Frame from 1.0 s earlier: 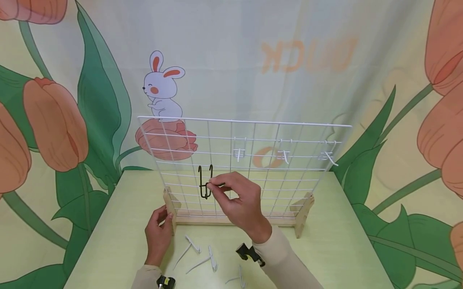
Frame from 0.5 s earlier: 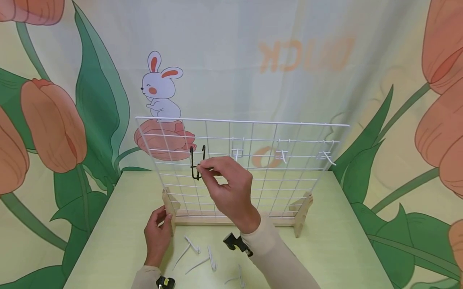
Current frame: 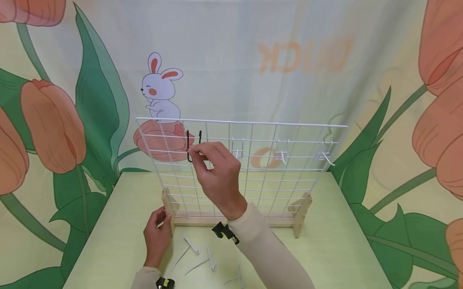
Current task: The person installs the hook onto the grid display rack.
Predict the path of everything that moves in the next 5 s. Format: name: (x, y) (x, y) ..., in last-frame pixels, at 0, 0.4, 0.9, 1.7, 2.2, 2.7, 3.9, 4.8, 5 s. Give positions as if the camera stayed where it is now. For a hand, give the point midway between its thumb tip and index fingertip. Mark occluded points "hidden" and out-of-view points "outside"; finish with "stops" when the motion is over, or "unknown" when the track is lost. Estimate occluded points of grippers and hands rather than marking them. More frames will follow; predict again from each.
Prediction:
right hand: (194, 151) (189, 154) (186, 160) (200, 176) (215, 200) (224, 223) (241, 259) (243, 266) (241, 266)

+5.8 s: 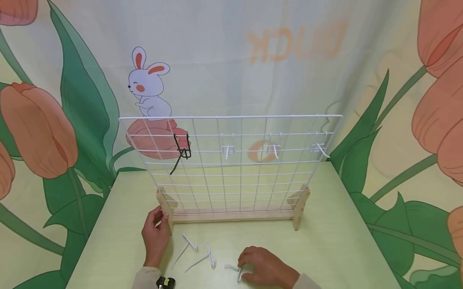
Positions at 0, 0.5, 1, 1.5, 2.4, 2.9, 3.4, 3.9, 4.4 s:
short white wire hook: (237, 271) (237, 270) (234, 270) (237, 271) (236, 272) (234, 269) (233, 263) (230, 242) (223, 225)
right hand: (240, 262) (240, 260) (237, 261) (239, 256) (237, 259) (236, 254) (234, 248) (230, 228) (225, 215)

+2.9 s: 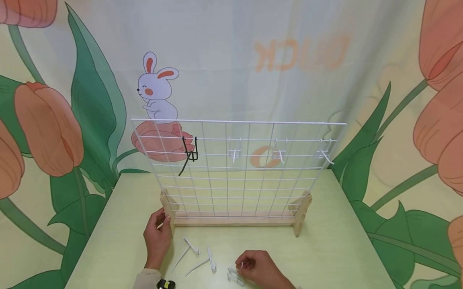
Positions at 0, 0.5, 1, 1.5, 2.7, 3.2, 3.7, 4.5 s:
short white wire hook: (235, 273) (235, 266) (233, 245) (227, 228) (193, 197) (167, 179) (142, 162) (125, 151)
right hand: (237, 259) (236, 252) (232, 231) (228, 218) (197, 193) (170, 180) (143, 171) (123, 159)

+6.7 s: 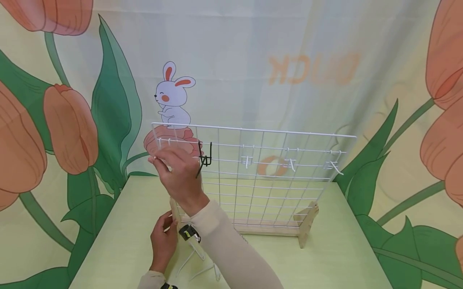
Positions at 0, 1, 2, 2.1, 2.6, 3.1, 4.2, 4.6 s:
right hand: (157, 155) (173, 181) (215, 228) (215, 231) (217, 250) (214, 249) (221, 252) (227, 253)

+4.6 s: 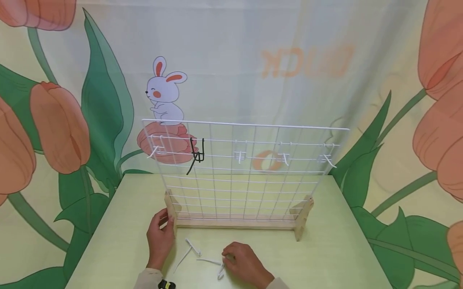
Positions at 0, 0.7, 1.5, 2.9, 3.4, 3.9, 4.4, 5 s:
long white wire hook: (218, 265) (221, 271) (217, 274) (217, 275) (219, 273) (220, 273) (222, 270) (232, 261)
right hand: (224, 249) (230, 254) (225, 265) (223, 256) (227, 260) (227, 261) (226, 255) (233, 245)

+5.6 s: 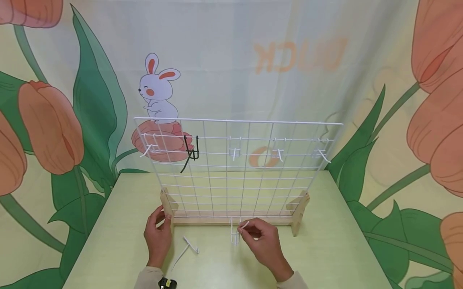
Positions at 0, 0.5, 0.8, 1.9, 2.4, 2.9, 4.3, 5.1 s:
long white wire hook: (237, 230) (244, 207) (252, 193) (257, 179) stops
right hand: (239, 223) (246, 202) (252, 191) (255, 179) (253, 185) (253, 189) (203, 224) (186, 233)

